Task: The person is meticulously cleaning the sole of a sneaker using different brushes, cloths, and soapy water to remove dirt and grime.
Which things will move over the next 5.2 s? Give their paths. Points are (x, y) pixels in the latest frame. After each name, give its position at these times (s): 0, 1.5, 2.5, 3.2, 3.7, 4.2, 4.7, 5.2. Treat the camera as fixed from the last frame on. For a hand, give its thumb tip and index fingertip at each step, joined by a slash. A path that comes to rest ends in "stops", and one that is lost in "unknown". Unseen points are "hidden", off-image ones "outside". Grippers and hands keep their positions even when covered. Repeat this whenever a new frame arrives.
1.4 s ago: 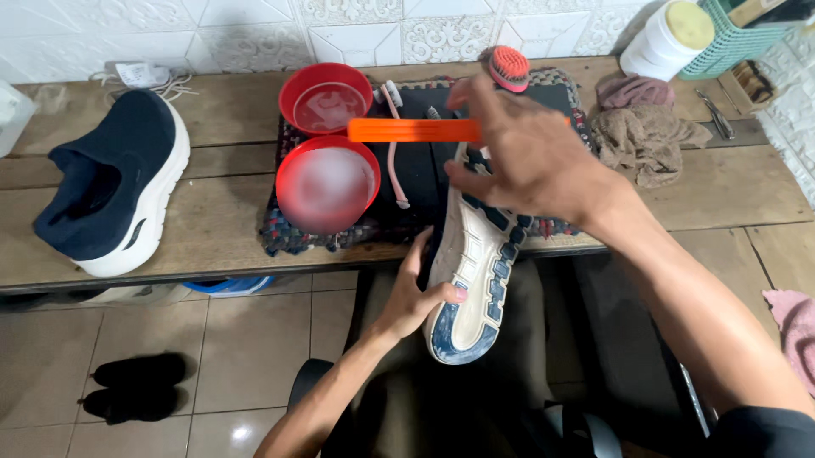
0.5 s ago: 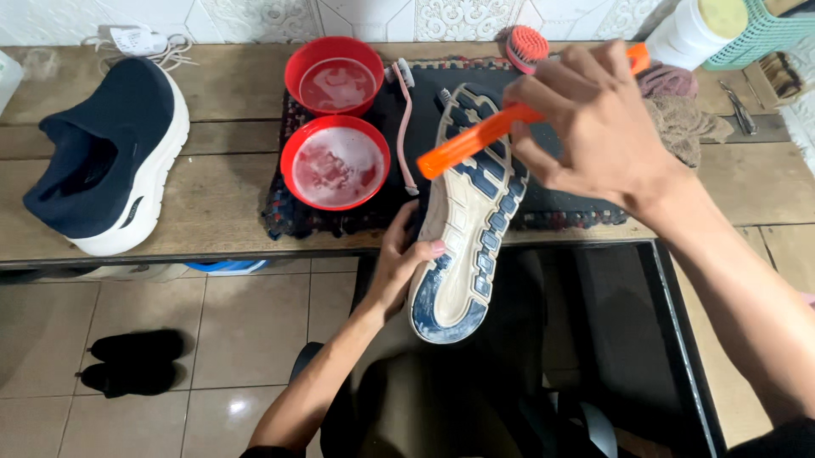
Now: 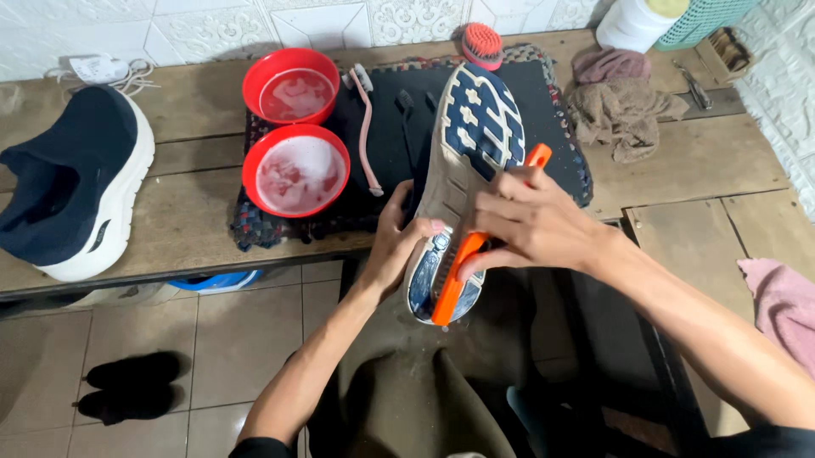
long orange brush: (489, 234) (518, 204) (498, 224) (487, 247) (551, 134) (487, 244) (528, 175) (500, 221)
left hand: (437, 221)/(434, 189) (442, 224)/(427, 189) (436, 223)/(429, 190) (440, 222)/(424, 182) (436, 227)/(422, 188) (438, 225)/(418, 185) (430, 222)/(413, 186) (426, 217)/(408, 183)
right hand: (475, 259)/(484, 209) (484, 256)/(509, 214) (471, 256)/(493, 210) (474, 265)/(491, 220) (502, 200)/(527, 156) (470, 264)/(497, 220) (483, 237)/(507, 191) (473, 259)/(499, 217)

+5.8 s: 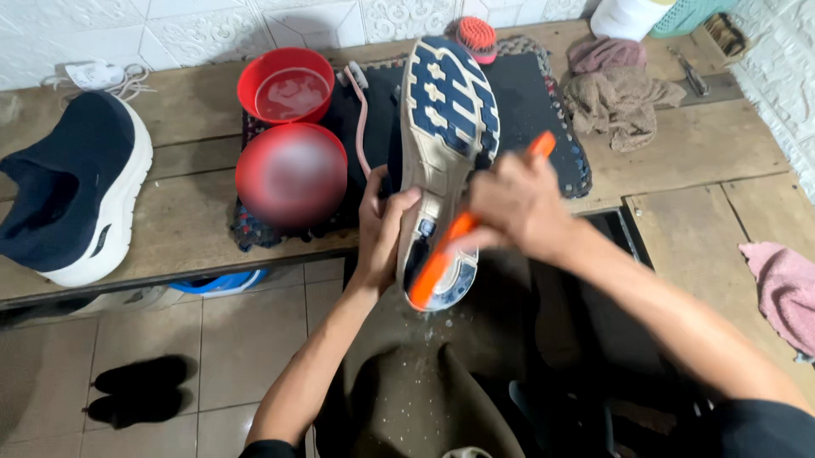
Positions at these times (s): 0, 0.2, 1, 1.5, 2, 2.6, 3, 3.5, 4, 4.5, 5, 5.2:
navy sneaker with white and blue sole: (444, 173) (444, 168) (452, 183) (456, 186) (449, 185) (449, 181) (443, 177) (436, 174) (433, 179) (437, 197) (445, 255) (436, 265)
long orange brush: (480, 220) (462, 249) (527, 144) (479, 238) (543, 129) (512, 172) (512, 182) (500, 218) (494, 266) (543, 156) (503, 76) (435, 103)
left hand: (413, 190)/(405, 172) (408, 189)/(403, 174) (418, 198)/(410, 179) (422, 199)/(416, 180) (421, 194)/(414, 177) (421, 193)/(409, 178) (415, 189)/(402, 170) (403, 182)/(391, 165) (395, 192)/(389, 176) (398, 217)/(388, 196) (414, 267)/(411, 237) (406, 280)/(404, 253)
right hand: (458, 240)/(483, 203) (437, 263)/(470, 224) (482, 187)/(522, 169) (464, 204)/(495, 210) (511, 131)/(535, 149) (482, 180)/(511, 190) (474, 187)/(504, 195) (480, 203)/(508, 211) (490, 222)/(508, 243) (525, 138)/(544, 169) (502, 83)/(510, 79) (436, 108)/(447, 91)

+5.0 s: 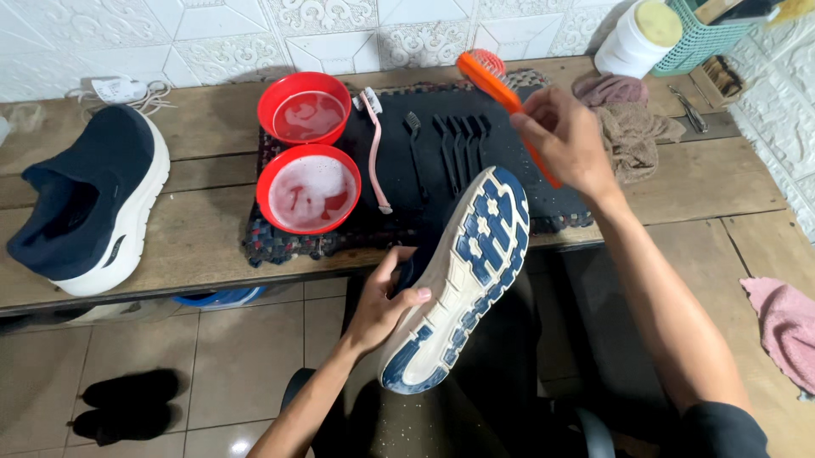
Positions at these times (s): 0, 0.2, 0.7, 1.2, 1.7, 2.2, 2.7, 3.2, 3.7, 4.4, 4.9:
navy sneaker with white and blue sole: (456, 280) (446, 289) (420, 299) (433, 280) (431, 278) (409, 264) (445, 240) (464, 229) (473, 198) (483, 196) (489, 195)
long orange brush: (516, 112) (450, 133) (395, 158) (406, 152) stops
small black brush: (415, 155) (415, 155) (415, 151) (416, 147) (385, 125) (365, 145) (501, 209) (510, 223) (499, 268) (510, 264) (530, 236)
left hand: (426, 291)/(422, 261) (417, 303)/(415, 276) (386, 312)/(392, 281) (396, 294)/(401, 258) (401, 286)/(399, 256) (385, 280)/(378, 259) (425, 254)/(414, 232) (451, 232)/(430, 211) (460, 208)/(435, 189) (466, 206)/(443, 193) (476, 202)/(450, 191)
right hand: (515, 118)/(523, 115) (451, 138)/(462, 123) (393, 148)/(404, 147) (420, 162)/(433, 157) (390, 121)/(389, 122) (412, 141)/(385, 135) (479, 246)/(498, 218) (490, 254)/(512, 235) (482, 273)/(500, 253) (490, 274)/(514, 254) (497, 260)/(525, 243)

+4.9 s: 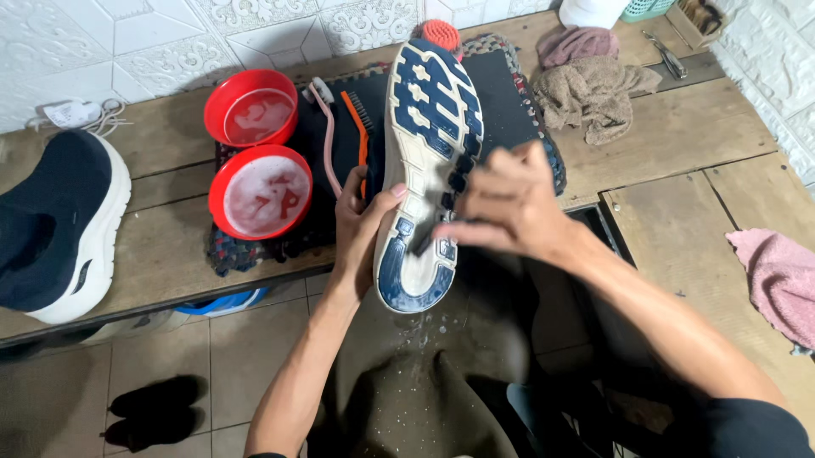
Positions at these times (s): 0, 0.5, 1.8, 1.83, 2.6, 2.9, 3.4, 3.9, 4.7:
navy sneaker with white and blue sole: (428, 176) (424, 179) (409, 164) (408, 164) (408, 188) (409, 181) (415, 202) (413, 251) (410, 207)
small black brush: (446, 219) (434, 278) (453, 199) (461, 186) (448, 244) (447, 217) (472, 182) (461, 236) (457, 205)
left hand: (411, 186)/(390, 176) (413, 195)/(388, 175) (403, 189)/(365, 163) (401, 188)/(364, 163) (398, 199)/(370, 179) (395, 195)/(370, 180) (399, 203)/(385, 192) (408, 240)/(408, 219) (396, 212)/(389, 197)
right hand: (438, 244)/(470, 221) (423, 286)/(452, 260) (443, 224)/(478, 201) (441, 225)/(478, 202) (428, 241)/(465, 220) (433, 229)/(470, 207) (451, 207)/(485, 188) (444, 238)/(487, 216) (438, 224)/(478, 207)

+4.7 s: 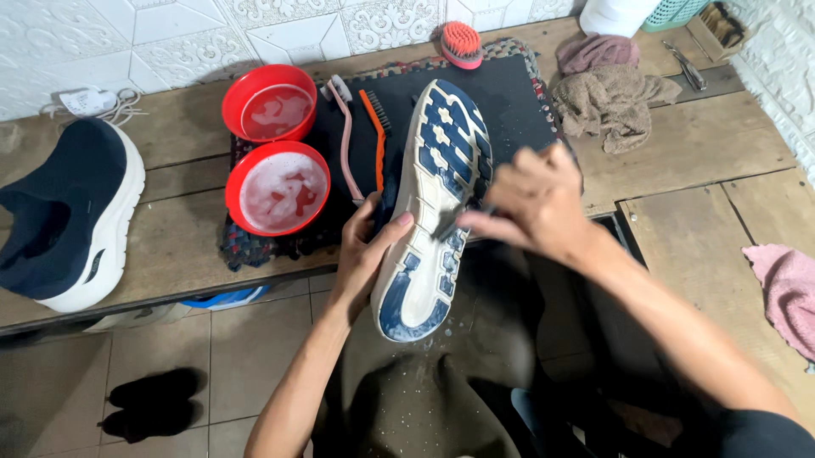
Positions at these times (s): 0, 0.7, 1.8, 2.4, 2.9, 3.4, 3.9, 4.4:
navy sneaker with white and blue sole: (432, 212) (430, 196) (422, 191) (424, 192) (400, 207) (381, 204) (414, 171) (393, 135)
small black brush: (474, 211) (443, 283) (468, 226) (473, 217) (524, 102) (501, 151) stops
brown cloth: (611, 106) (611, 106) (611, 106) (611, 106) (611, 106) (604, 94) (508, 145) (501, 284)
left hand: (418, 217)/(410, 201) (413, 207)/(401, 189) (398, 195)/(388, 180) (411, 204)/(394, 187) (378, 215)/(366, 199) (354, 220)/(346, 200) (389, 192)/(379, 176) (373, 164)/(346, 142)
right hand: (459, 230)/(498, 215) (436, 273)/(478, 253) (452, 247)/(501, 230) (456, 239)/(500, 231) (518, 111)/(530, 106) (562, 100)/(588, 83) (518, 152)/(528, 127) (499, 268)/(495, 260)

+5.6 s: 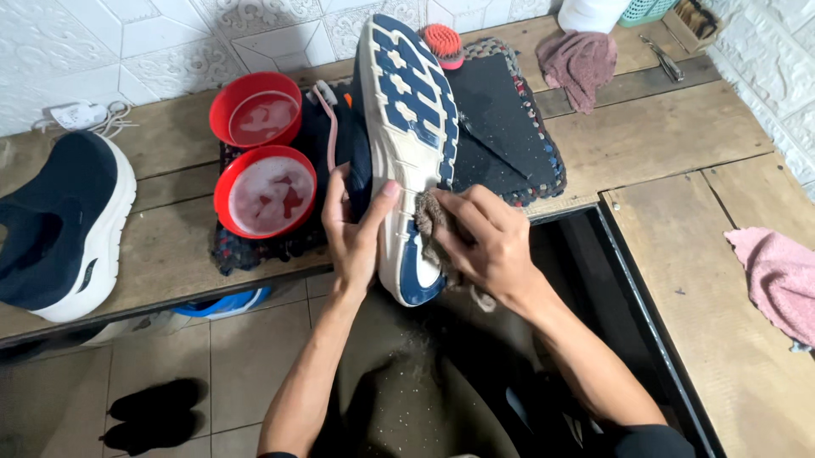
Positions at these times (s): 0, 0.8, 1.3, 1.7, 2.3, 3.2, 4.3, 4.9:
navy sneaker with white and blue sole: (405, 162) (386, 159) (401, 171) (375, 165) (380, 176) (397, 183) (418, 192) (367, 170)
brown cloth: (442, 235) (426, 227) (426, 167) (412, 346) (590, 125) (565, 96) stops
light pink cloth: (777, 281) (777, 281) (777, 281) (777, 281) (777, 281) (777, 281) (672, 274) (428, 291)
left hand: (388, 181)/(360, 161) (373, 178)/(346, 152) (386, 192)/(366, 169) (348, 198)/(318, 171) (347, 205)/(346, 186) (386, 234)/(358, 174) (411, 243)/(376, 185) (386, 230)/(327, 171)
right hand: (432, 236)/(431, 219) (425, 214)/(425, 205) (426, 165)/(428, 159) (406, 312)/(411, 303) (624, 108)/(633, 101) (452, 300)/(452, 235) (738, 264)/(731, 261) (426, 305)/(408, 274)

